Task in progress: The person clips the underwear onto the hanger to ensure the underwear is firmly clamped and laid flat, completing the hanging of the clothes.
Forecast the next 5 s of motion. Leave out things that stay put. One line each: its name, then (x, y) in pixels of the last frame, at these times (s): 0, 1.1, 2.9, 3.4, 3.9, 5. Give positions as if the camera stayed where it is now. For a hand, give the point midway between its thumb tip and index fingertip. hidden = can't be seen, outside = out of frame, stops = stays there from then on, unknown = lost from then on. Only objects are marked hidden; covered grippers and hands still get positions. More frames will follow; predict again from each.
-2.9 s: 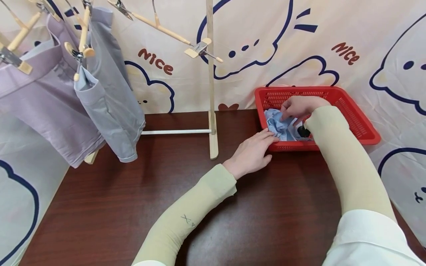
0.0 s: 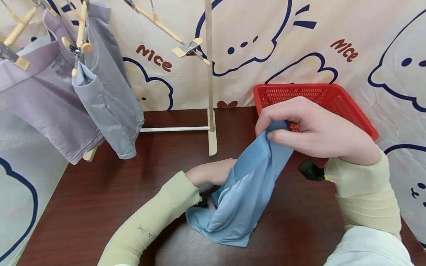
light blue boxer briefs: (245, 188) (241, 148) (141, 158) (150, 158) (161, 144) (199, 185)
left hand: (240, 179) (174, 133) (83, 92) unknown
right hand: (262, 139) (289, 111) (211, 182) (198, 119) (198, 114) (208, 181)

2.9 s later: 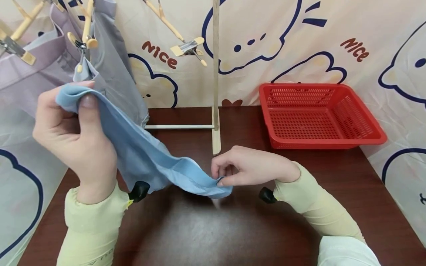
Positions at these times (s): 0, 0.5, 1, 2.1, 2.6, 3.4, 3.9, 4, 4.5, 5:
light blue boxer briefs: (145, 157) (154, 157) (166, 143) (202, 184) (200, 186) stops
right hand: (214, 182) (202, 118) (203, 112) (211, 180) (216, 187) (181, 258) (206, 181) (211, 174) (216, 165) (215, 160)

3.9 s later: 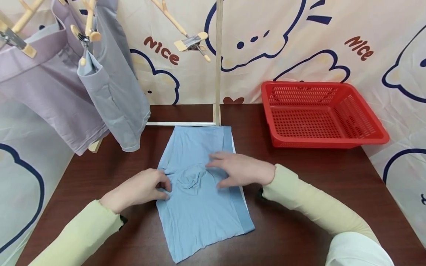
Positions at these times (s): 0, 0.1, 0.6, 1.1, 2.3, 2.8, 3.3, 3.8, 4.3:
wooden clip hanger: (166, 14) (166, 14) (166, 14) (166, 14) (166, 14) (166, 14) (168, 15) (165, 11) (165, 23)
left hand: (164, 195) (160, 200) (165, 182) (185, 167) (177, 98) (150, 11) (161, 5) outside (157, 9)
right hand: (206, 178) (212, 172) (217, 163) (216, 158) (219, 45) (204, 52) (204, 62) stops

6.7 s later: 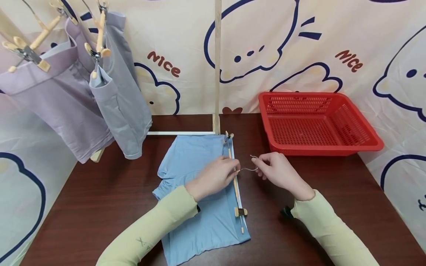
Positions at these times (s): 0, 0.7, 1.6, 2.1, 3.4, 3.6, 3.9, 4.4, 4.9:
light blue boxer briefs: (206, 203) (200, 187) (200, 193) (204, 195) stops
wooden clip hanger: (235, 177) (240, 173) (242, 183) (243, 184) (244, 188) (244, 193) (244, 200) (242, 191) (239, 191)
left hand: (235, 172) (239, 204) (240, 219) (224, 145) (222, 145) (222, 146) (220, 144) stops
right hand: (250, 167) (261, 172) (245, 160) (240, 147) (236, 151) (235, 155) (236, 160) (236, 151) (233, 149)

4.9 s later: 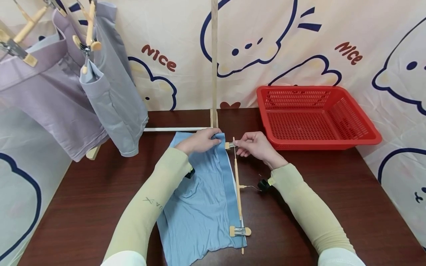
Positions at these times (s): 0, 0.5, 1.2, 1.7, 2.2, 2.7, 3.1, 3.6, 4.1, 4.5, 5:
light blue boxer briefs: (201, 194) (200, 195) (200, 191) (198, 190) (200, 183) (201, 184) (197, 178) (197, 178) (197, 178) (199, 183) (198, 183)
wooden clip hanger: (238, 187) (237, 186) (239, 179) (240, 178) (239, 171) (238, 171) (238, 171) (238, 171) (238, 171) (243, 168) (245, 168)
left hand: (218, 138) (220, 138) (214, 137) (186, 135) (186, 126) (194, 131) (202, 142) (220, 184) (222, 199) (232, 223) (235, 231)
right hand: (231, 145) (231, 143) (233, 137) (236, 140) (234, 138) (237, 139) (240, 151) (249, 183) (245, 204) (252, 200) (252, 205)

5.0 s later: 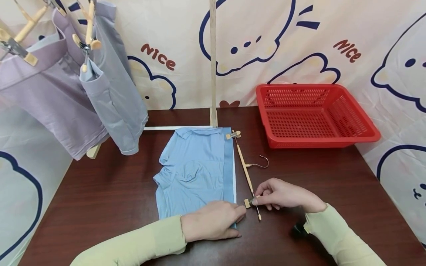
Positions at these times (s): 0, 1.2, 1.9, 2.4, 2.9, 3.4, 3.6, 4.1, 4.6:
left hand: (235, 228) (229, 220) (229, 220) (243, 224) (238, 226) (229, 225) (230, 223) (230, 223) (233, 223)

